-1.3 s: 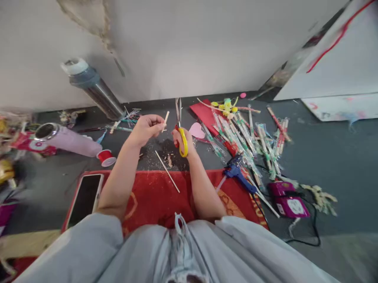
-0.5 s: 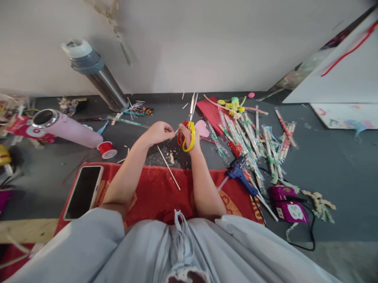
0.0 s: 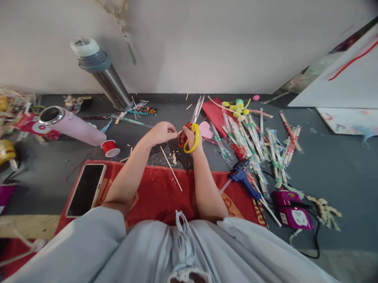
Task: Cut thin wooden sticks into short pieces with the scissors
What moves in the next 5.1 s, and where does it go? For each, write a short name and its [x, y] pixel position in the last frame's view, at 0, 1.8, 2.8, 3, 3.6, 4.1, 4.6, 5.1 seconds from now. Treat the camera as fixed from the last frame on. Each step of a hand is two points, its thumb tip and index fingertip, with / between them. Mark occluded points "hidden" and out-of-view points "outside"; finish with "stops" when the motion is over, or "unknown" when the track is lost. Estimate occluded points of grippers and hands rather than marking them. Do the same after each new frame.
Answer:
scissors with yellow and red handles: [193, 126] [183, 127] [180, 129] [179, 130] [178, 130] [178, 131] [179, 132] [173, 135]
long thin wooden stick: hidden hidden [163, 106] [165, 109] [162, 115] [161, 115] [160, 113] [154, 120]
left hand: [176, 136]/[176, 138] [137, 102]/[138, 103] [163, 118]/[162, 121] [164, 122]/[162, 124] [155, 124]/[154, 125] [152, 121]/[151, 122] [150, 114]/[156, 114] [159, 121]/[160, 129]
right hand: [183, 127]/[183, 134] [176, 130]/[182, 136] [172, 133]/[175, 136] [169, 135]/[175, 138] [171, 136]/[176, 138] [171, 135]/[178, 139] [171, 135]/[177, 140] [168, 138]/[177, 142]

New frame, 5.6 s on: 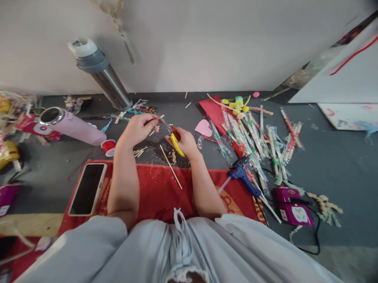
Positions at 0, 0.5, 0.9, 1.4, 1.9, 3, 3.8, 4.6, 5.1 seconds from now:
scissors with yellow and red handles: [171, 133] [172, 132] [172, 132] [175, 131] [177, 128] [173, 130] [173, 130] [173, 130] [189, 124]
long thin wooden stick: [155, 120] [156, 121] [156, 121] [159, 119] [161, 116] [158, 117] [159, 118] [158, 117] [177, 107]
left hand: [158, 122]/[158, 129] [158, 122]/[159, 131] [158, 122]/[157, 132] [161, 120]/[161, 127] [161, 118]/[163, 118] [162, 117]/[163, 124] [163, 118]/[163, 125] [162, 118]/[163, 124] [185, 126]/[179, 117]
right hand: [165, 137]/[172, 138] [163, 136]/[172, 137] [164, 135]/[171, 137] [167, 133]/[176, 138] [169, 132]/[177, 136] [165, 135]/[174, 129] [165, 134]/[173, 134] [166, 133]/[174, 136] [180, 124]/[183, 133]

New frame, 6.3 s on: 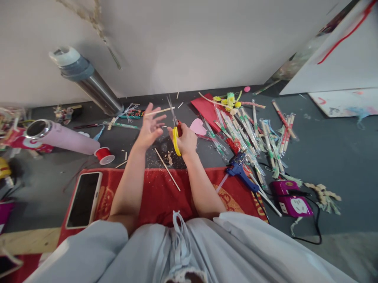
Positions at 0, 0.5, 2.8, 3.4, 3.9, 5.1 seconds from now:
scissors with yellow and red handles: [175, 126] [168, 130] [182, 124] [180, 125] [179, 125] [166, 131]
long thin wooden stick: [159, 112] [150, 120] [168, 110] [165, 111] [164, 112] [149, 124]
left hand: [161, 133]/[155, 104] [154, 120]/[155, 122] [191, 150]/[184, 119] [189, 151]/[183, 120] [155, 130]/[159, 110] [154, 124]/[155, 130]
right hand: [168, 127]/[175, 131] [160, 134]/[169, 130] [172, 126]/[175, 134] [171, 126]/[173, 132] [170, 126]/[176, 133] [156, 138]/[166, 133]

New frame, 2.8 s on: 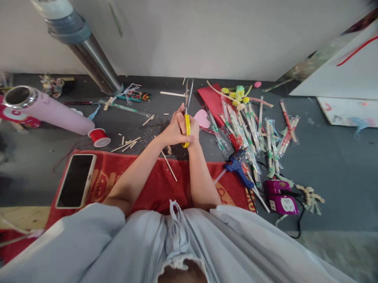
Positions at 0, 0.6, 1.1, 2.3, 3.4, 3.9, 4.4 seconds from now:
scissors with yellow and red handles: [187, 112] [184, 113] [183, 113] [169, 119] [179, 115] [192, 112] [189, 112]
long thin wooden stick: [173, 94] [170, 95] [169, 96] [151, 108] [167, 100] [173, 98] [179, 95]
left hand: [192, 141]/[189, 108] [191, 142]/[187, 109] [157, 116]/[163, 93] [156, 109]/[157, 115] [167, 105]/[165, 92] [195, 142]/[191, 113] [193, 139]/[190, 110]
right hand: [176, 113]/[177, 123] [174, 113]/[175, 121] [174, 112]/[179, 121] [157, 124]/[168, 120] [171, 115]/[174, 125] unknown

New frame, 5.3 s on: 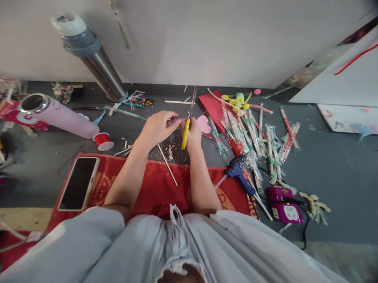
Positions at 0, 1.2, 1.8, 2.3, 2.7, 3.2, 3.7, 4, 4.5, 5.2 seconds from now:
scissors with yellow and red handles: [189, 118] [172, 124] [171, 123] [188, 117] [187, 118] [185, 117] [176, 121] [172, 123] stops
long thin wooden stick: [178, 102] [159, 114] [158, 113] [177, 103] [176, 103] [173, 103] [161, 112] [157, 113] stops
left hand: [180, 122]/[179, 118] [159, 116]/[164, 120] [163, 114]/[164, 120] [192, 140]/[186, 114] [192, 141]/[187, 118] [189, 139]/[186, 113] [148, 106]/[152, 107] [160, 115]/[161, 115] [160, 117]/[162, 122] [158, 118]/[161, 123]
right hand: [179, 117]/[184, 124] [161, 128]/[173, 129] [162, 126]/[171, 131] [180, 118]/[179, 128] [178, 119]/[178, 127] [176, 118]/[178, 126] [169, 122]/[178, 123] [165, 125]/[174, 122] [161, 128]/[172, 123] [161, 129]/[172, 127]

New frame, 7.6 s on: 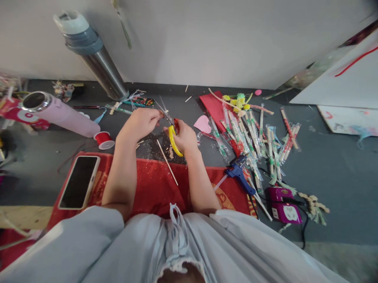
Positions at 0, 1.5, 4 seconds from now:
scissors with yellow and red handles: [172, 123] [174, 123] [192, 116]
left hand: [160, 117]/[160, 124] [161, 116]/[161, 126] [190, 133]/[180, 137]

